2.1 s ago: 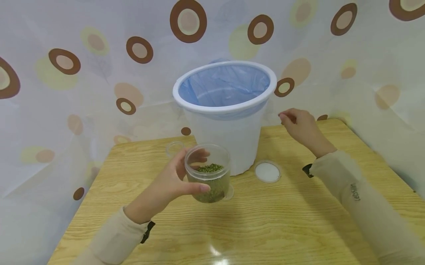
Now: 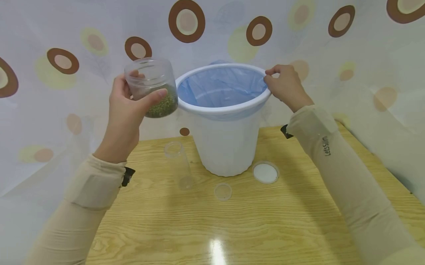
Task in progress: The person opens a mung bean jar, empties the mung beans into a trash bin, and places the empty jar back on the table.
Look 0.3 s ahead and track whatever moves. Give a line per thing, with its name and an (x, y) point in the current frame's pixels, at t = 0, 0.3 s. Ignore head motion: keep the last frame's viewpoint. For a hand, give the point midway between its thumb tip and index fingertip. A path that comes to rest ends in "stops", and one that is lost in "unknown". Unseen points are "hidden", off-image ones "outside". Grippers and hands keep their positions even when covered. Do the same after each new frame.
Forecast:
clear plastic mung bean jar: (153, 88) (158, 71)
left hand: (161, 84) (168, 68)

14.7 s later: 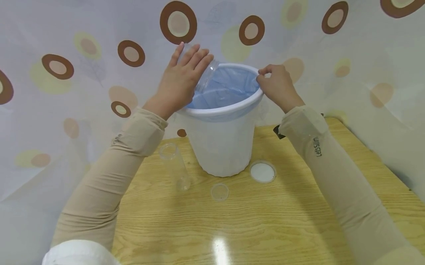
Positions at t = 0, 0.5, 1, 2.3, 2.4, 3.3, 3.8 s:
left hand: (206, 70) (207, 71) (208, 70) (207, 71) (206, 69) (199, 75) (195, 76)

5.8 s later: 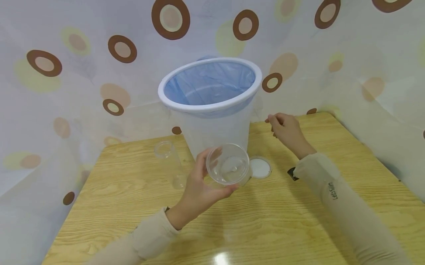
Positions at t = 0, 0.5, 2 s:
clear plastic mung bean jar: (229, 166) (241, 179) (240, 178)
left hand: (232, 167) (244, 177) (242, 174)
right hand: (270, 120) (270, 123) (268, 129)

